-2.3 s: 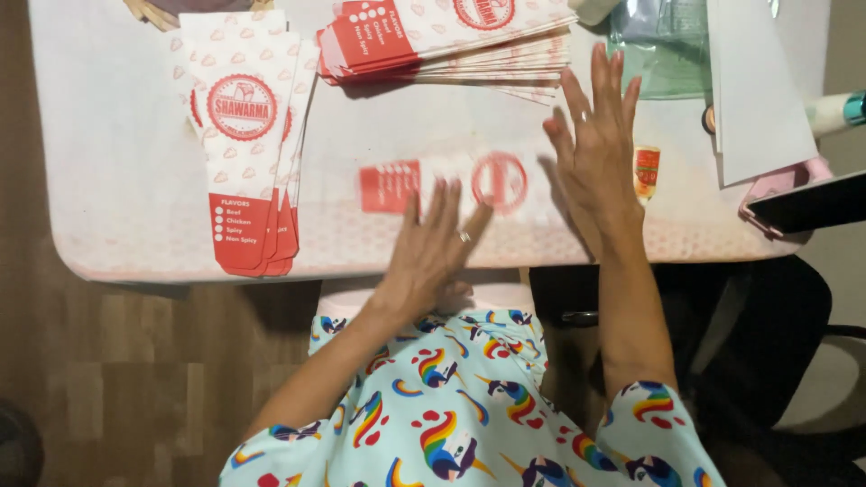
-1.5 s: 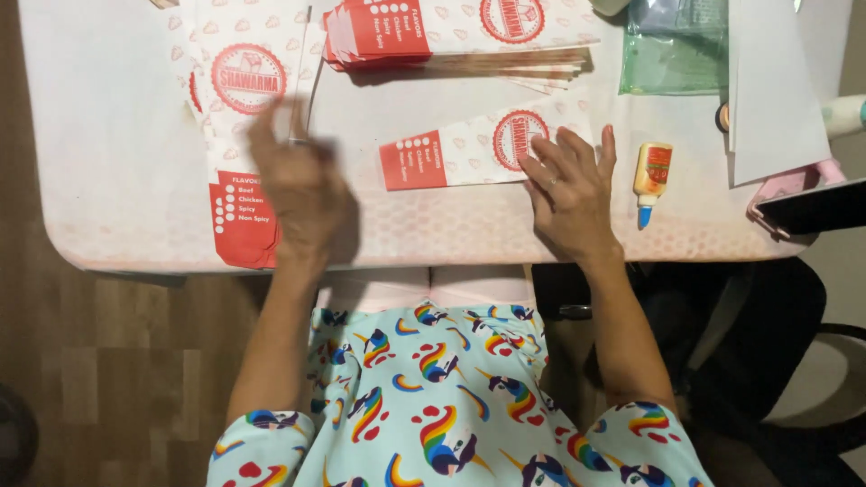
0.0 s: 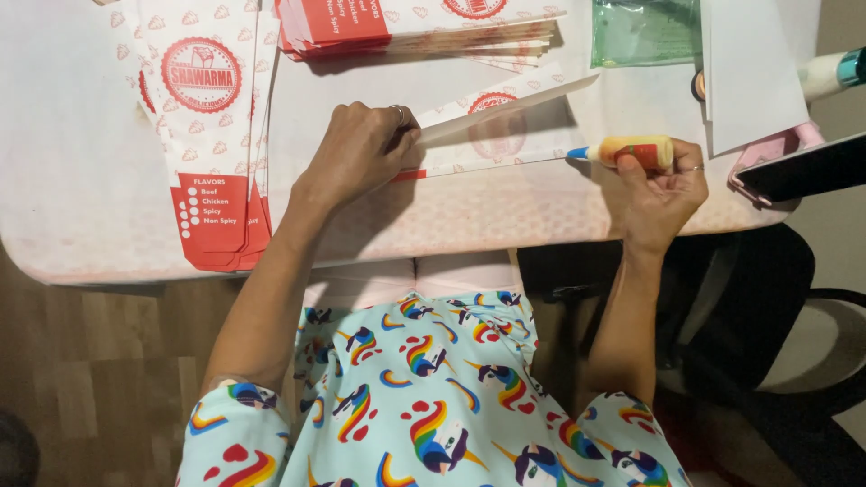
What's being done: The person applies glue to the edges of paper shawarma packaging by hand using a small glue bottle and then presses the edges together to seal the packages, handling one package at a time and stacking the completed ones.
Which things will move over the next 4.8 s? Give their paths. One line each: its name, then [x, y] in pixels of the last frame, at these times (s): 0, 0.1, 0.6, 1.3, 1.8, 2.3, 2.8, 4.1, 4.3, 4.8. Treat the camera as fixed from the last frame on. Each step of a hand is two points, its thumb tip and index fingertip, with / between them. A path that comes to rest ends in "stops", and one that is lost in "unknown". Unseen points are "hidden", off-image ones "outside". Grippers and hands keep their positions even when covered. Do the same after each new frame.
small glue bottle with blue tip: [628, 153] [620, 153] [503, 163] [618, 139] [634, 159] stops
left hand: [407, 132]/[408, 135] [407, 133]/[408, 137] [404, 123]/[403, 132] [414, 183]/[418, 167] [419, 173]/[421, 180] [421, 178]/[418, 185] [425, 190]/[425, 178] [436, 209]/[332, 149] [458, 186]/[422, 118] [466, 206]/[435, 123]
right hand: [619, 150]/[651, 147] [614, 151]/[644, 147] [499, 166]/[524, 152] [628, 133]/[661, 125] [555, 152]/[553, 152] [543, 155]/[543, 158] [538, 147]/[542, 150] [492, 172]/[501, 78] [453, 186]/[456, 100] [483, 191]/[514, 99]

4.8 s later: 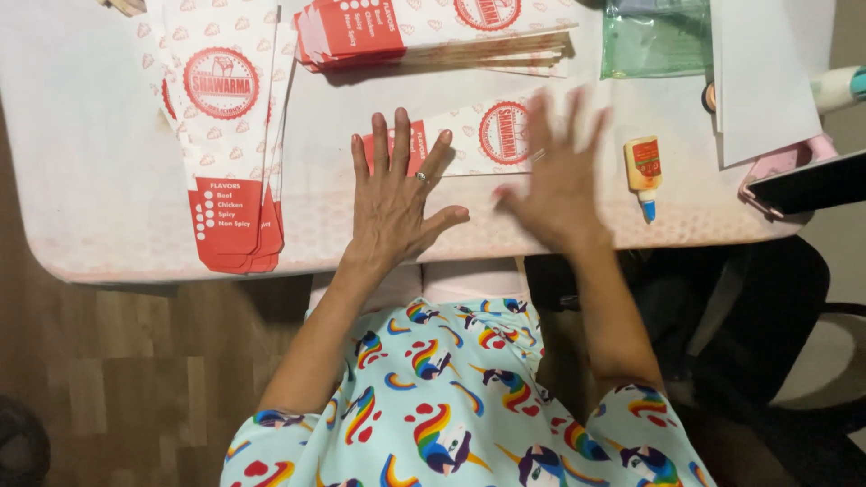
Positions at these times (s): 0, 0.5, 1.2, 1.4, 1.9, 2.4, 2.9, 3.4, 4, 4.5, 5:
small glue bottle with blue tip: [643, 172] [643, 172] [643, 172] [643, 172] [657, 161] [558, 169] [646, 163] [588, 164] [412, 166] [641, 161] [645, 165]
red and white paper shawarma package: [474, 139] [460, 171] [213, 122] stops
red and white paper shawarma package: [447, 19] [447, 19] [451, 55] [462, 142] [473, 138] [478, 135] [484, 135] [483, 132] [474, 131] [468, 141] [471, 140]
left hand: [474, 211]/[445, 129] [464, 268]/[443, 183] [178, 150]/[170, 139] [282, 140]/[279, 112] [432, 172]/[429, 162] [424, 160]/[419, 154] [419, 134]/[413, 128] [415, 124]/[411, 130] [416, 131]/[414, 129] [423, 171]/[415, 177] [405, 188]/[410, 184]
right hand: [491, 196]/[523, 105] [588, 171]/[611, 115] [530, 83]/[498, 58] [519, 166]/[506, 136] [632, 166]/[663, 148] [543, 170]/[571, 151] [636, 157]/[661, 152] [578, 160]/[599, 154] [411, 170]/[421, 149] [644, 142]/[652, 117] [547, 166]/[544, 167]

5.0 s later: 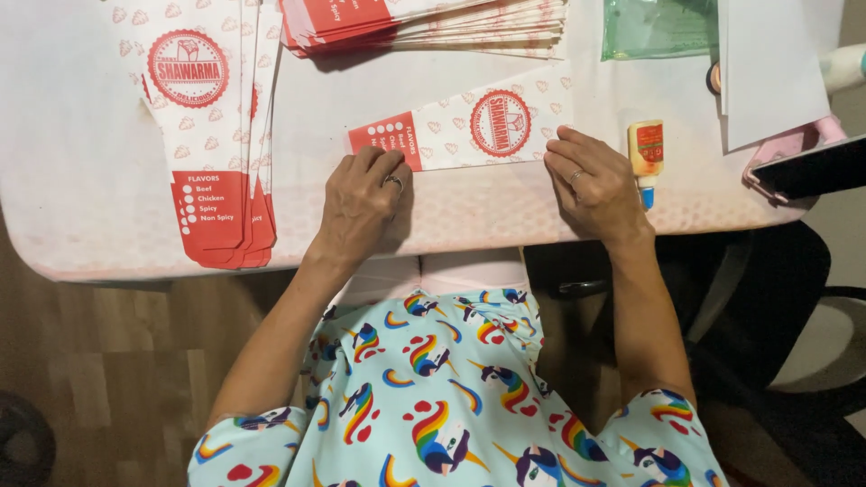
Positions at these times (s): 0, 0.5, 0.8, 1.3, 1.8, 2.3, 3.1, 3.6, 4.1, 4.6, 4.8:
small glue bottle with blue tip: [647, 156] [647, 156] [647, 156] [647, 156] [647, 156] [647, 156] [647, 156] [647, 156] [676, 154] [571, 146] [647, 147]
red and white paper shawarma package: [465, 130] [466, 131] [468, 130] [466, 129] [469, 131] [467, 132] [308, 116] [207, 122] stops
red and white paper shawarma package: [433, 8] [433, 8] [433, 8] [433, 8] [433, 8] [433, 8] outside [470, 119] [477, 118] stops
left hand: [398, 180]/[404, 176] [403, 179]/[409, 171] [418, 185]/[427, 174] [407, 170]/[410, 174] [485, 182]/[411, 109] [467, 222]/[445, 150] [285, 180]/[260, 153] [287, 120]/[278, 104] [423, 148]/[421, 147] [408, 124]/[414, 116] [417, 126]/[411, 119]
right hand: [544, 156]/[541, 157] [546, 155]/[547, 158] [543, 145]/[550, 153] [513, 160]/[534, 70] [513, 163]/[534, 70] [460, 231]/[472, 136] [486, 5]/outside [519, 149]/[529, 124] [638, 150]/[669, 140] [553, 147]/[581, 132] [630, 142]/[660, 135]

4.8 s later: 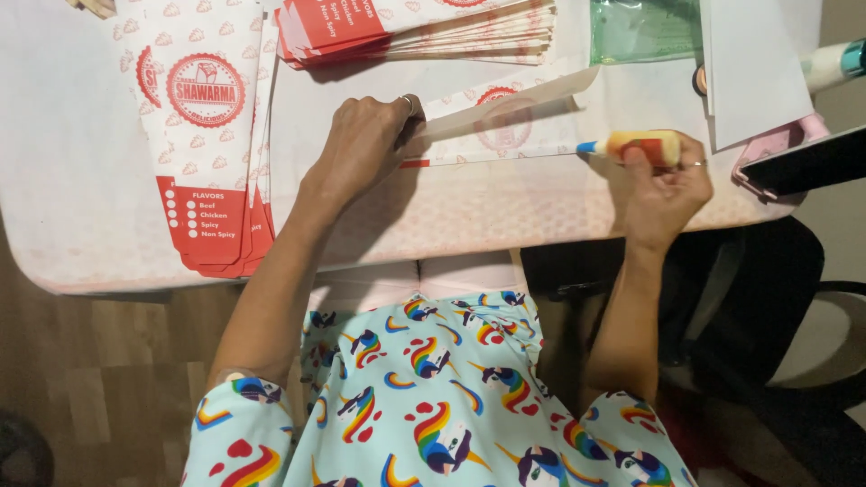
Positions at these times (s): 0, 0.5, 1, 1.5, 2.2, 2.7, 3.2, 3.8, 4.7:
small glue bottle with blue tip: [636, 149] [602, 148] [417, 156] [644, 144] stops
left hand: [412, 134]/[406, 127] [406, 122]/[402, 129] [408, 110]/[407, 114] [422, 175]/[421, 171] [420, 169]/[420, 172] [425, 174]/[423, 170] [469, 153]/[445, 148] [438, 190]/[342, 129] [473, 220]/[460, 137]
right hand: [620, 145]/[649, 137] [592, 144]/[617, 139] [415, 161]/[429, 142] [638, 134]/[668, 109] [539, 149]/[540, 152] [514, 132]/[518, 115] [501, 154]/[509, 78] [496, 157]/[517, 65] [521, 202]/[556, 136]

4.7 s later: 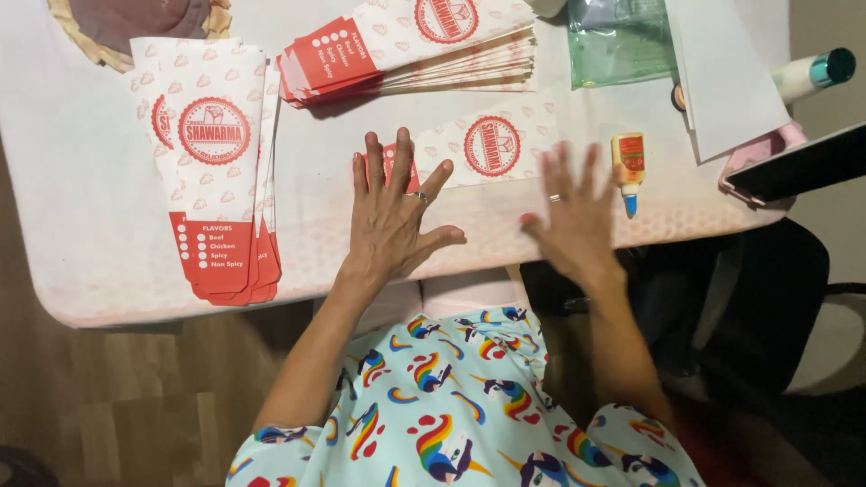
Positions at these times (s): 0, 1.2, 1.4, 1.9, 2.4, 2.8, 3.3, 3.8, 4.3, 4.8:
small glue bottle with blue tip: [628, 166] [628, 166] [626, 152] [533, 151] [587, 147] [595, 145] [450, 163] [548, 140] [614, 154] [614, 154]
red and white paper shawarma package: [461, 152] [199, 173] stops
red and white paper shawarma package: [413, 30] [441, 136] [448, 133] [456, 132] [454, 132] [454, 133] [451, 125] [446, 138] stops
left hand: [467, 238]/[450, 161] [334, 178]/[326, 152] [408, 187]/[398, 168] [385, 153]/[387, 138] [386, 143]/[384, 141] [385, 139]/[384, 140] [383, 134]/[383, 135] [394, 175]/[404, 146] [404, 193]/[407, 176] [406, 199]/[409, 177]
right hand: [513, 219]/[543, 154] [532, 154]/[543, 114] [607, 148]/[642, 122] [533, 153]/[558, 136] [583, 143]/[597, 134] [595, 138]/[611, 135] [446, 161]/[463, 151] [557, 120]/[573, 111] [520, 149]/[518, 146] [480, 139]/[475, 128]

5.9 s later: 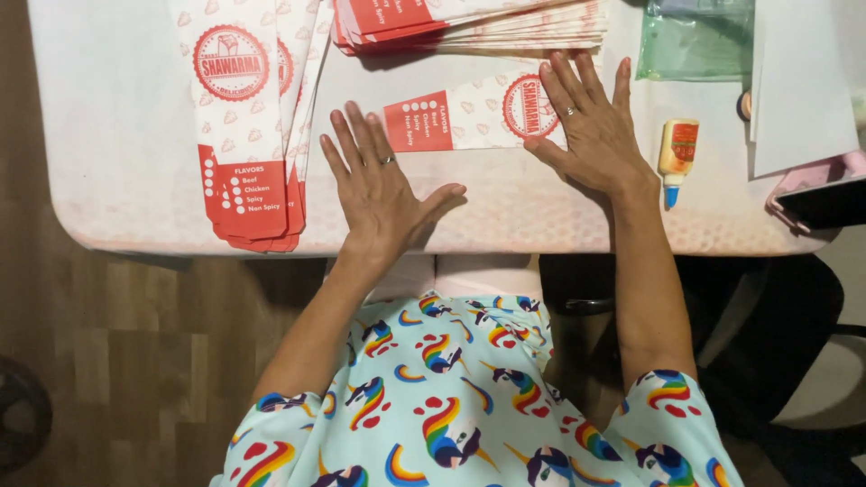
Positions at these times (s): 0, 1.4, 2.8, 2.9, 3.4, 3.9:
small glue bottle with blue tip: [677, 156] [677, 156] [568, 154] [607, 155] [645, 156] [471, 155]
red and white paper shawarma package: [497, 112] [483, 221] [256, 106] stops
red and white paper shawarma package: [474, 8] [489, 18] [495, 124] [497, 124] [498, 124] [497, 112]
left hand: [470, 186]/[378, 106] [437, 232]/[445, 212] [435, 131]/[438, 120] [439, 133]/[442, 118] [438, 116]/[430, 124] [442, 113]/[435, 112]
right hand: [527, 141]/[545, 65] [551, 39]/[536, 23] [561, 152]/[593, 141] [586, 148]/[622, 140] [636, 148]/[667, 150] [459, 157]/[482, 146]

